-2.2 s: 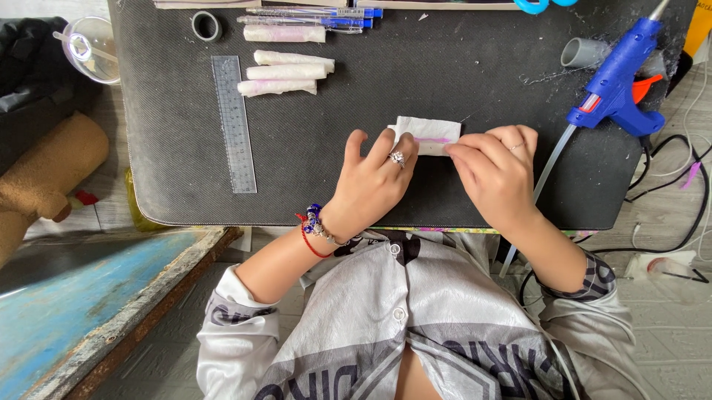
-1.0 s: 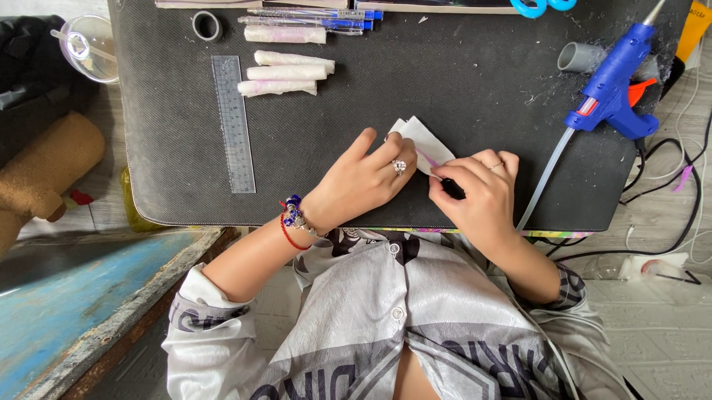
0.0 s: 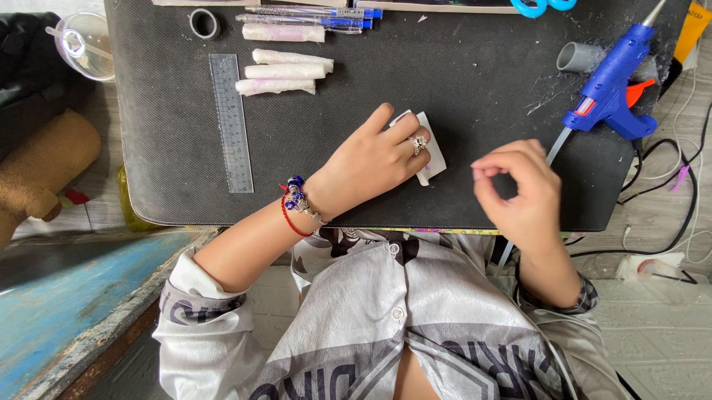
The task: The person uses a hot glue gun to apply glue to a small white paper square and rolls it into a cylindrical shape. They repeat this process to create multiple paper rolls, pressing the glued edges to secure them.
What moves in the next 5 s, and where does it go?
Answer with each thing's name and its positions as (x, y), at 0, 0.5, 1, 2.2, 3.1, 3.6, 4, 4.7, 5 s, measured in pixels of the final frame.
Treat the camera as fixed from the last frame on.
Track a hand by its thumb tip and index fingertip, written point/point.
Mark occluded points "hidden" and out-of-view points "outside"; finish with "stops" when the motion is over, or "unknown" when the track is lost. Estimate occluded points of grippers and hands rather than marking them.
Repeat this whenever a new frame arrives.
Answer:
blue hot glue gun: (611, 84) (611, 84) (611, 84) (611, 84) (625, 86) (679, 85) (668, 70) (689, 66) outside
left hand: (422, 153)/(418, 151) (419, 151)/(417, 152) (414, 147)/(413, 151) (414, 148)/(415, 147) (415, 145)/(417, 145) (415, 147)/(415, 146) (414, 143)/(415, 143) (410, 146)/(412, 148) (404, 144)/(407, 146)
right hand: (478, 165)/(475, 164) (518, 153)/(541, 149) (593, 162)/(619, 146) (590, 169)/(625, 150) (613, 106)/(630, 101) (649, 117)/(703, 68) (642, 88)/(678, 95) (648, 111)/(655, 83) outside

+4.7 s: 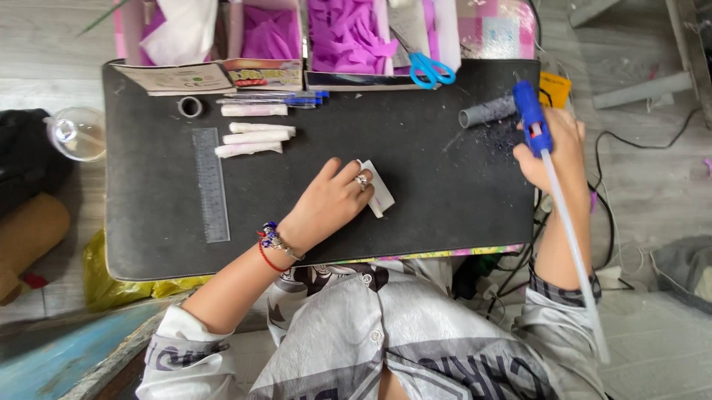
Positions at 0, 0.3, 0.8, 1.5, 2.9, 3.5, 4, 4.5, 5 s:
small white paper square with a purple streak: (378, 190) (375, 191) (378, 184) (379, 172) stops
blue hot glue gun: (532, 118) (605, 63) (529, 130) (436, 146) (412, 161) (413, 167) (415, 171) (418, 175) (422, 178)
left hand: (361, 188)/(363, 190) (356, 187)/(359, 189) (362, 179)/(365, 181) (372, 171)/(368, 174) (366, 167)/(361, 177) stops
right hand: (524, 149)/(522, 131) (587, 86)/(605, 80) (530, 146)/(509, 134) (439, 153)/(430, 161) (410, 175)/(416, 159) (409, 181)/(418, 164) (412, 189)/(423, 170) (415, 194)/(426, 177) (418, 196)/(428, 179)

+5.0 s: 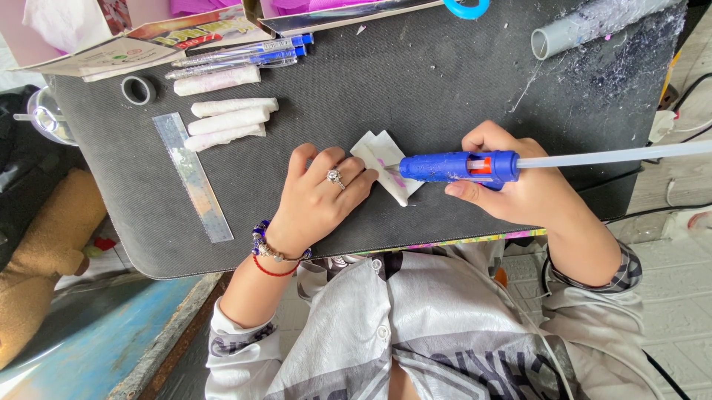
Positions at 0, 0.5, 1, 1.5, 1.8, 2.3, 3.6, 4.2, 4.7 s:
small white paper square with a purple streak: (387, 170) (386, 169) (385, 169) (384, 168) (387, 167) (388, 167) (393, 187) (394, 187) (392, 179)
blue hot glue gun: (456, 168) (470, 157) (460, 164) (460, 167) (471, 179) (479, 189) (651, 61) (602, 103) (602, 103)
right hand: (451, 185)/(468, 158) (465, 172)/(481, 152) (459, 180)/(472, 153) (458, 187)/(474, 156) (466, 201)/(485, 172) (470, 213)/(493, 181) (590, 71)/(695, 33) (622, 146)/(675, 90) (423, 208)/(428, 207)

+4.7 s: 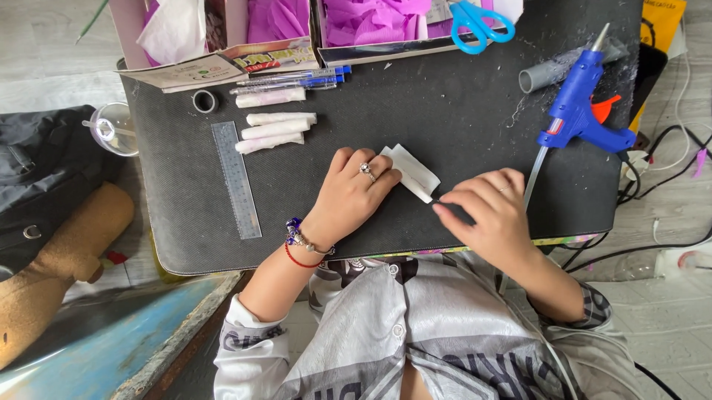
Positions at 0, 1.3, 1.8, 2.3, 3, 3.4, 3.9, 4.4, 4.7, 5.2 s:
small white paper square with a purple streak: (413, 173) (411, 172) (411, 170) (416, 171) (419, 181) (425, 185) (422, 183) (424, 187) (425, 177) (418, 166)
left hand: (396, 173)/(392, 177) (396, 163)/(384, 170) (401, 169)/(390, 167) (408, 172)/(409, 173) (411, 186)/(410, 183) (411, 193)/(416, 184) (403, 191)/(412, 178) (401, 188)/(411, 177) (408, 192)/(414, 181) (411, 187)/(399, 138)
right hand: (437, 204)/(442, 202) (431, 190)/(433, 193) (431, 188)/(434, 190) (429, 186)/(432, 189) (430, 172)/(428, 161) (422, 157)/(422, 187) (421, 167)/(407, 185) (426, 173)/(407, 180) (434, 165)/(419, 179) (427, 165)/(425, 187)

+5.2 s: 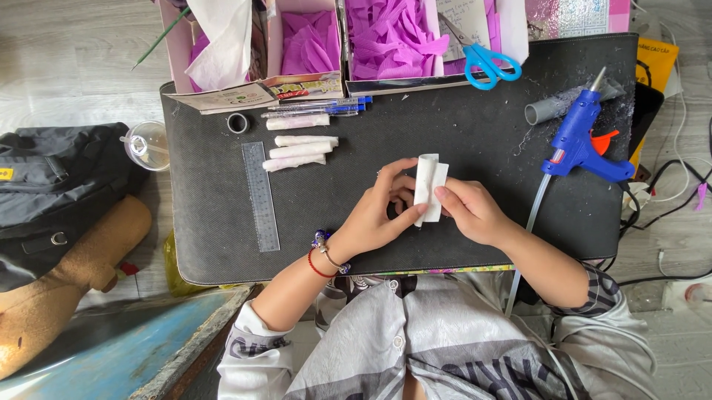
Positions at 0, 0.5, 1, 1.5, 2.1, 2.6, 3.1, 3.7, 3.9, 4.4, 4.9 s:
small white paper square with a purple streak: (429, 189) (431, 188) (424, 196) (422, 198) (422, 197) (417, 199) (418, 210) (413, 217) (419, 199) (432, 190) (440, 176)
left hand: (424, 208)/(414, 162) (422, 206)/(425, 167) (422, 200)/(422, 180) (419, 198)/(419, 184) (420, 202)/(418, 184) (420, 194)/(417, 186) (424, 203)/(425, 196) (415, 204)/(407, 180) (403, 190)/(404, 177) (305, 181)/(340, 180) (351, 184)/(360, 179)
right hand: (438, 189)/(435, 209) (439, 189)/(441, 204) (427, 197)/(436, 212) (427, 197)/(438, 212) (428, 198)/(439, 213) (425, 204)/(435, 215) (430, 198)/(427, 195) (429, 196)/(431, 204) (437, 190)/(437, 199) (453, 177)/(448, 185) (466, 165)/(460, 173)

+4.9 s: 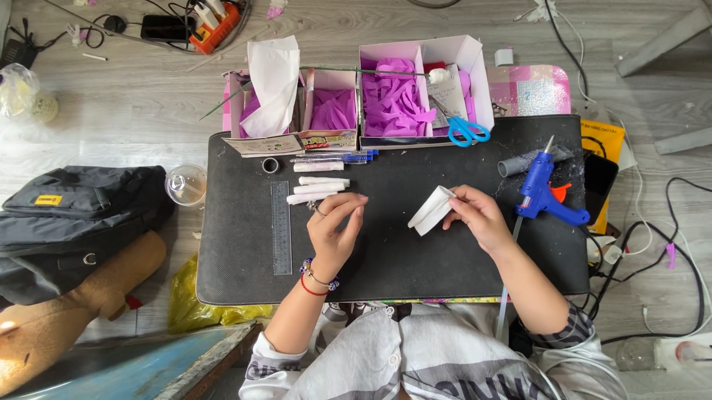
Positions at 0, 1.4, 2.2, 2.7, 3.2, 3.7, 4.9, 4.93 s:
small white paper square with a purple streak: (432, 210) (444, 212) (434, 225) (426, 217) (427, 237) (422, 240) (411, 209) (411, 209)
left hand: (359, 203)/(367, 200) (352, 197)/(361, 206) (378, 184)/(382, 184) (395, 186)/(400, 192) (305, 193)/(322, 182) (264, 217)/(281, 229) (393, 234)/(396, 220) (402, 237)/(405, 223)
right hand: (453, 200)/(448, 208) (470, 203)/(460, 206) (454, 214)/(449, 219) (449, 206)/(446, 207) (441, 220)/(436, 221) (443, 222)/(438, 224) (459, 221)/(439, 214) (460, 228)/(436, 220)

